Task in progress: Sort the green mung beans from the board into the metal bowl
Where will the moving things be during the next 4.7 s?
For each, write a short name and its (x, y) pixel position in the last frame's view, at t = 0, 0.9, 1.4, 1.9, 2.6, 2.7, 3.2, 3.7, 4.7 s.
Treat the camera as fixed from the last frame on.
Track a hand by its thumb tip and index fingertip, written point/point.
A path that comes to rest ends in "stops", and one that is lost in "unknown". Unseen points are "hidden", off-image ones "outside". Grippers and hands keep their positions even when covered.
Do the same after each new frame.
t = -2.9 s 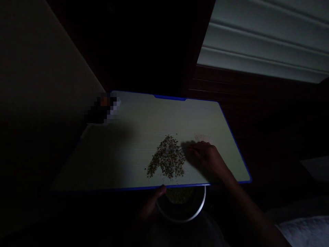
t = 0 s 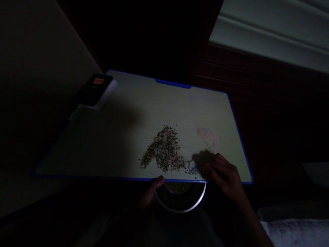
small metal spoon: (199, 165) (195, 166) (195, 168) (197, 160) (200, 166) (199, 168) (198, 180) (207, 153) (195, 173)
right hand: (208, 169)/(202, 168) (205, 168)/(196, 167) (206, 169)/(196, 170) (210, 163)/(202, 161) (213, 169)/(205, 167) (212, 172)/(205, 170) (212, 185)/(204, 182) (214, 163)/(211, 158) (208, 177)/(202, 174)

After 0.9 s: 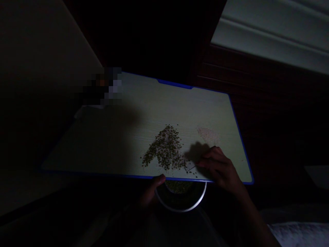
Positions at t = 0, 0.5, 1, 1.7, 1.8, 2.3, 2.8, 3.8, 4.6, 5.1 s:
small metal spoon: (195, 165) (196, 167) (198, 159) (200, 165) (200, 167) (199, 179) (208, 152) (196, 172) (197, 175) (194, 176)
right hand: (206, 167)/(196, 166) (206, 168)/(197, 168) (211, 162)/(203, 160) (213, 168)/(206, 166) (212, 172)/(205, 170) (212, 184)/(204, 181) (215, 163)/(211, 158) (209, 176)/(203, 173) (209, 179)/(202, 176) (205, 181)/(200, 177)

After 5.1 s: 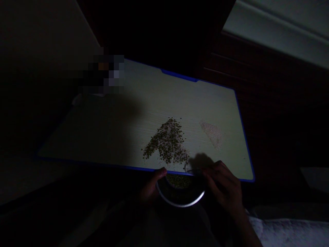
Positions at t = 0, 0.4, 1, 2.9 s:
small metal spoon: (195, 170) (198, 166) (199, 153) (201, 157)
right hand: (207, 176)/(202, 172) (208, 172)/(204, 170) (208, 163)/(205, 161) (211, 164)/(207, 163)

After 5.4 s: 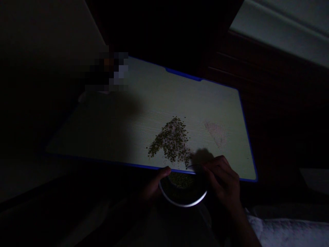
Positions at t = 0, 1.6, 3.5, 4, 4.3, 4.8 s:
small metal spoon: (196, 165) (196, 166) (209, 145) (207, 157) (202, 164) (205, 155)
right hand: (207, 171)/(202, 168) (207, 173)/(202, 169) (218, 153)/(214, 149) (217, 164)/(213, 163) (211, 170)/(207, 168) (212, 162)/(209, 159)

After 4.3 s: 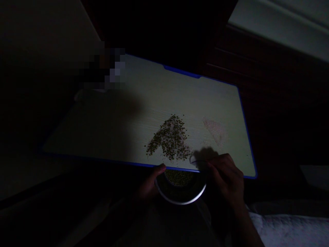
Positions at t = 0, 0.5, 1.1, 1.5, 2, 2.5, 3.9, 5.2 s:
small metal spoon: (200, 161) (203, 152) (201, 144) (204, 157) (201, 165) (201, 166) (199, 154) (202, 167)
right hand: (209, 167)/(205, 165) (211, 159)/(208, 156) (211, 152)/(207, 149) (216, 164)/(212, 162) (212, 169)/(208, 166) (213, 169)/(208, 167) (212, 159)/(206, 156) (214, 170)/(208, 167)

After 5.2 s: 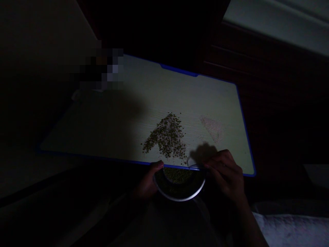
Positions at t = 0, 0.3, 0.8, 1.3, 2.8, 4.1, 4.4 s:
small metal spoon: (197, 164) (194, 164) (193, 160) (194, 163) (199, 151) (189, 161) (205, 145)
right hand: (210, 167)/(203, 165) (207, 168)/(201, 165) (205, 166)/(199, 162) (207, 169)/(201, 166) (209, 161)/(204, 158) (200, 167)/(195, 165) (214, 154)/(210, 150)

